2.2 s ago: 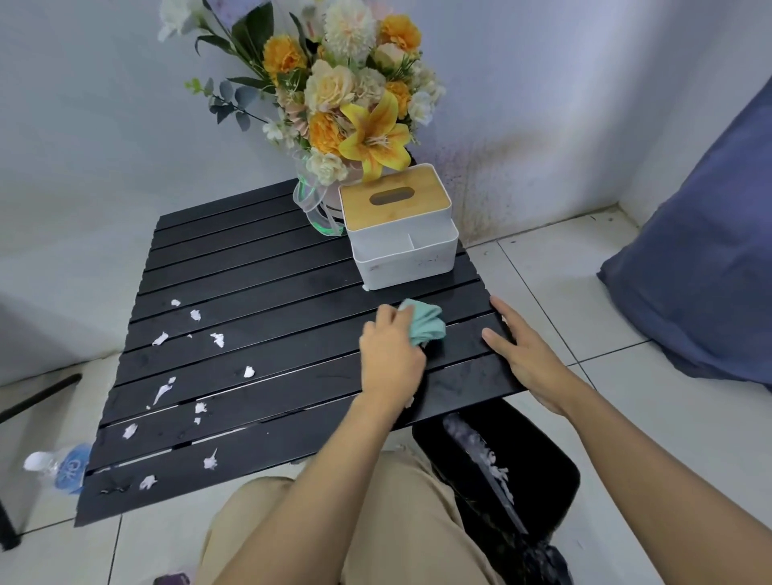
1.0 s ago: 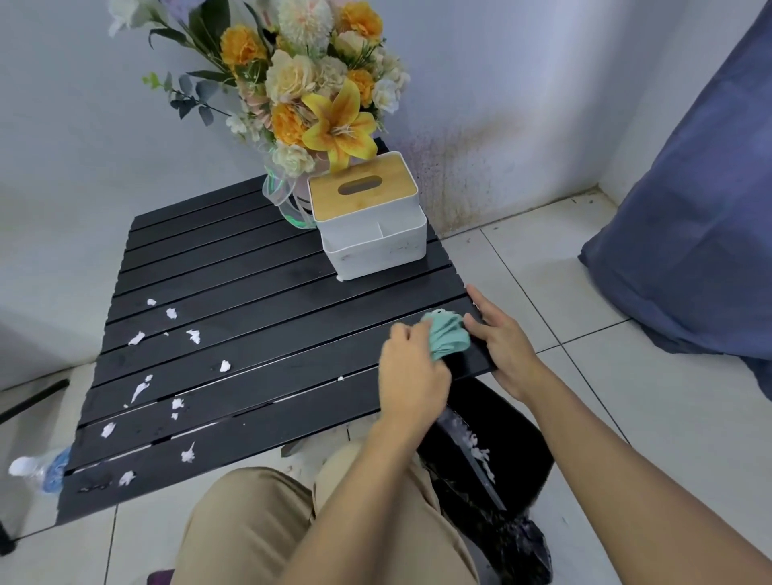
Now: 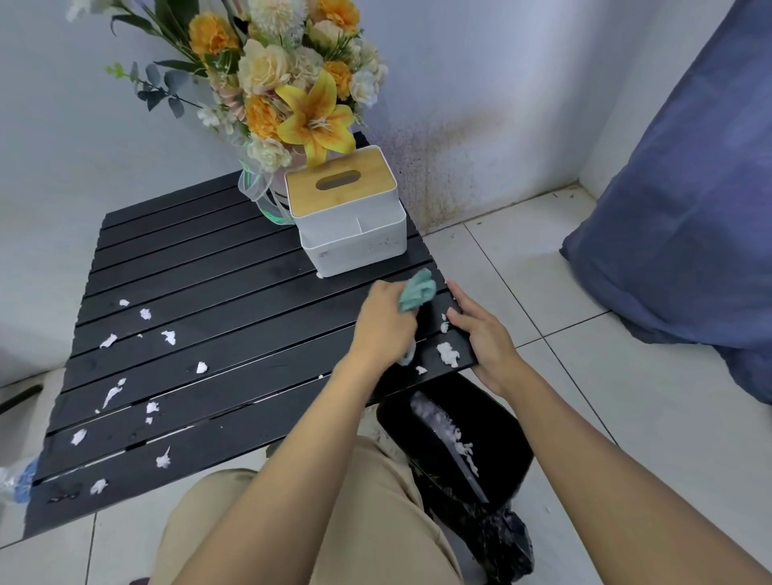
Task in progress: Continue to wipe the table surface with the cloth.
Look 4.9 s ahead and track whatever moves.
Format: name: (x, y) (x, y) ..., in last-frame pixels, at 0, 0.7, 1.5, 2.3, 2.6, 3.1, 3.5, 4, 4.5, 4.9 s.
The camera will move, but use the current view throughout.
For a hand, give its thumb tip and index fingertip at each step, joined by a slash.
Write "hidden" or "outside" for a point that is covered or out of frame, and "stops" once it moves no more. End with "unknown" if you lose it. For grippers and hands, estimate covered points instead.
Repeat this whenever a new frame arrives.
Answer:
teal cloth: (416, 293) (445, 348) (283, 358) (303, 375) (282, 355) (284, 383) (339, 366) (297, 359) (415, 317) (414, 301)
left hand: (410, 305)/(419, 302) (413, 361)/(432, 318) (260, 374)/(293, 346) (282, 389)/(302, 376) (283, 352)/(279, 361) (279, 389)/(281, 393) (311, 378)/(336, 373) (283, 389)/(282, 367) (398, 336)/(402, 293) (394, 314)/(410, 283)
right hand: (445, 316)/(443, 285) (451, 308)/(444, 283) (416, 307)/(420, 272) (420, 321)/(429, 295) (414, 323)/(428, 298) (414, 325)/(426, 297) (413, 326)/(425, 298) (455, 316)/(450, 300) stops

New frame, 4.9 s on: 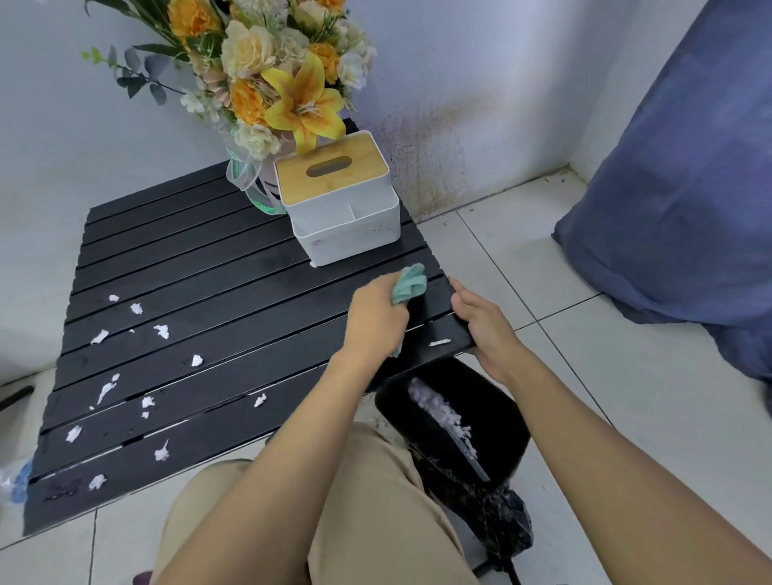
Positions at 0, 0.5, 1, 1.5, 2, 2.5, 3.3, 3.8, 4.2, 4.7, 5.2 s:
teal cloth: (409, 286) (426, 325) (311, 341) (290, 349) (397, 301) (442, 341) (408, 373) (368, 355) (344, 360) (136, 298) (27, 192)
left hand: (390, 299)/(405, 268) (398, 351)/(423, 300) (333, 337)/(338, 340) (284, 368)/(277, 367) (403, 306)/(394, 326) (426, 350)/(440, 354) (420, 359)/(423, 354) (376, 340)/(375, 332) (335, 331)/(354, 323) (162, 279)/(161, 288) (43, 202)/(28, 188)
right hand: (447, 298)/(444, 279) (449, 293)/(445, 275) (451, 296)/(446, 279) (454, 296)/(447, 277) (446, 295)/(443, 278) (446, 292)/(442, 274) (432, 361)/(433, 366) (456, 392)/(454, 387) (364, 302)/(350, 303) (169, 223)/(143, 269) (193, 267)/(205, 241)

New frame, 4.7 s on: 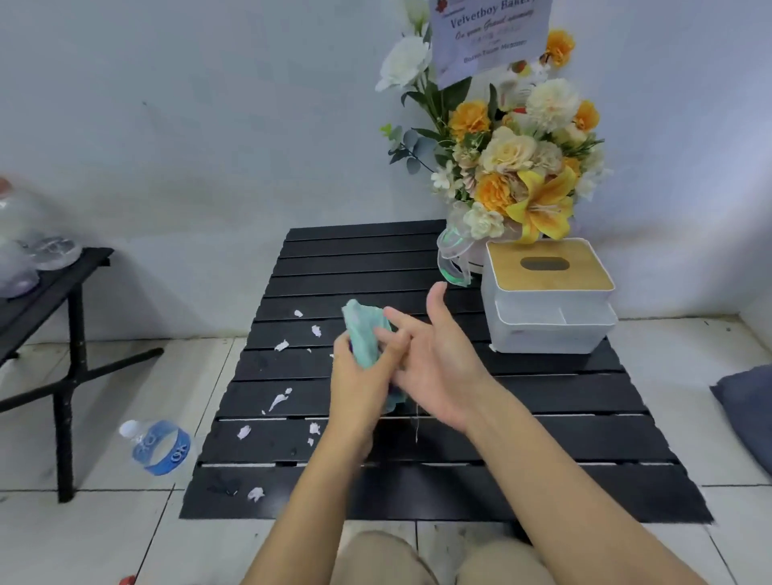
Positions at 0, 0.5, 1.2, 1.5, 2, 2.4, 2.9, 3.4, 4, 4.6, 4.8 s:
teal cloth: (368, 338) (282, 212) (348, 297) (323, 273) (278, 291) (337, 301) (393, 309) (398, 314) (406, 292) (441, 303) (393, 262)
left hand: (405, 331)/(383, 333) (290, 223)/(282, 208) (343, 298)/(345, 286) (322, 282)/(311, 276) (273, 298)/(261, 302) (334, 292)/(319, 311) (390, 316)/(386, 322) (396, 322)/(390, 311) (404, 300)/(398, 298) (434, 314)/(438, 296) (387, 270)/(388, 259)
right hand: (433, 286)/(377, 312) (377, 311)/(389, 290) (377, 311)/(390, 292) (378, 309)/(394, 290) (419, 334)/(431, 315) (421, 330)/(431, 314) (429, 330)/(437, 315) (433, 331)/(445, 312) (432, 331)/(444, 310) (449, 366)/(459, 347) (454, 377)/(454, 362)

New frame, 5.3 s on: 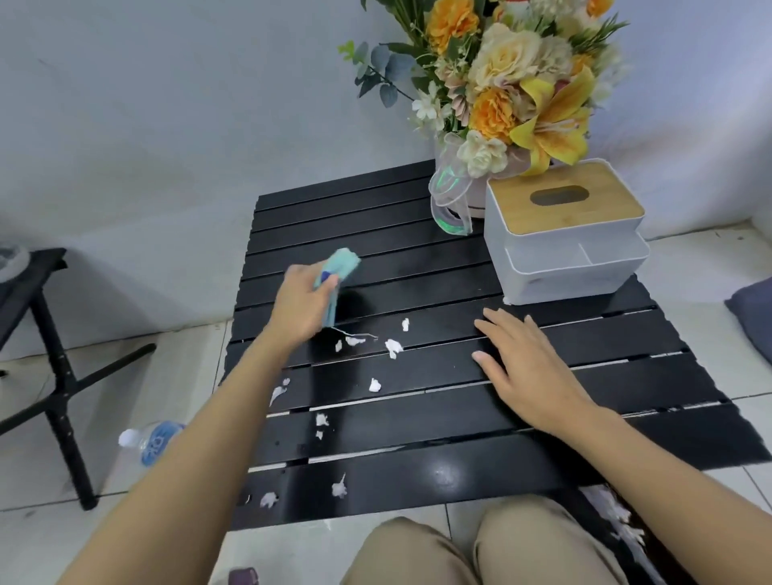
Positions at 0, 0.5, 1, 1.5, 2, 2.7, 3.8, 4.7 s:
teal cloth: (337, 273) (479, 292) (495, 315) (516, 339) (413, 345) (492, 341) (515, 347) (673, 418)
left hand: (332, 278)/(332, 294) (472, 304)/(475, 319) (503, 339)/(489, 318) (532, 363)/(511, 337) (424, 369)/(412, 367) (505, 370)/(487, 350) (531, 368)/(508, 353) (670, 428)/(655, 404)
right hand: (479, 349)/(477, 319) (499, 357)/(495, 330) (578, 371)/(586, 337) (608, 382)/(612, 346) (613, 384)/(610, 345) (619, 386)/(608, 351) (703, 389)/(692, 356) (696, 387)/(687, 355)

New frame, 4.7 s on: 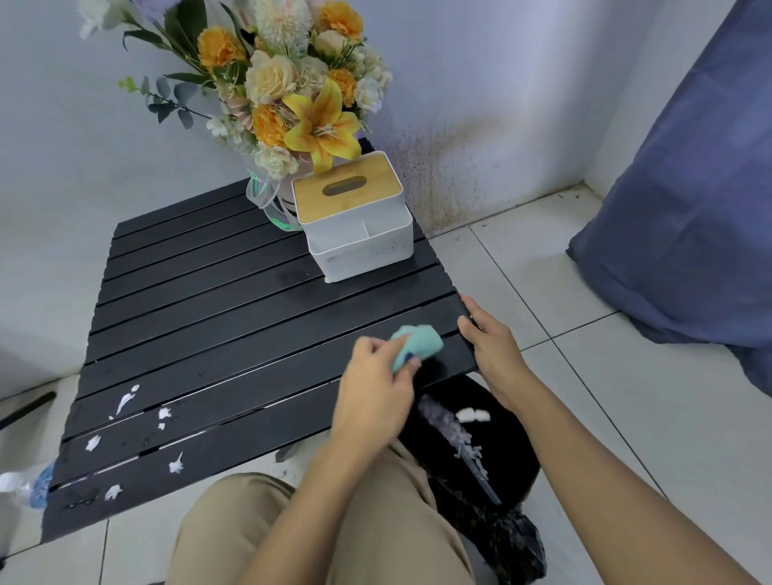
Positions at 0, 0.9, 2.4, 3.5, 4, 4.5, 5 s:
teal cloth: (417, 344) (301, 407) (48, 452) (106, 384) (127, 414) (125, 389) (178, 372)
left hand: (411, 352)/(410, 336) (292, 387)/(328, 382) (27, 442)/(47, 458) (124, 392)/(110, 387) (92, 400)/(106, 395) (128, 397)/(110, 377) (181, 389)/(170, 371)
right hand: (458, 319)/(460, 297) (448, 321)/(453, 298) (253, 357)/(265, 328) (259, 354)/(269, 332) stops

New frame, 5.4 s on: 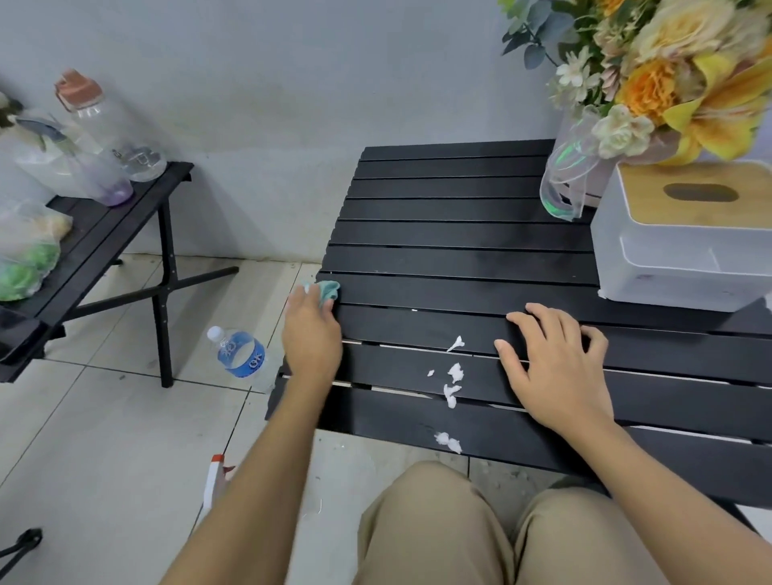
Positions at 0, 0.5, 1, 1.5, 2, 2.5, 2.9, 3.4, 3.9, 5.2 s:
teal cloth: (324, 292) (320, 272) (438, 303) (472, 298) (456, 360) (465, 385) (448, 374) (410, 379) (452, 352) (435, 309)
left hand: (324, 303)/(315, 293) (314, 269)/(317, 271) (441, 291)/(448, 273) (470, 312)/(475, 294) (467, 391)/(460, 361) (461, 369)/(456, 344) (446, 356)/(446, 331) (407, 380)/(399, 352) (451, 336)/(453, 313) (424, 318)/(436, 306)
right hand: (508, 344)/(517, 325) (505, 341)/(523, 303) (507, 339)/(525, 302) (510, 339)/(525, 305) (589, 364)/(582, 339) (610, 375)/(599, 341) (588, 368)/(583, 330) (653, 385)/(656, 353) (648, 384)/(654, 354) (651, 382)/(651, 342)

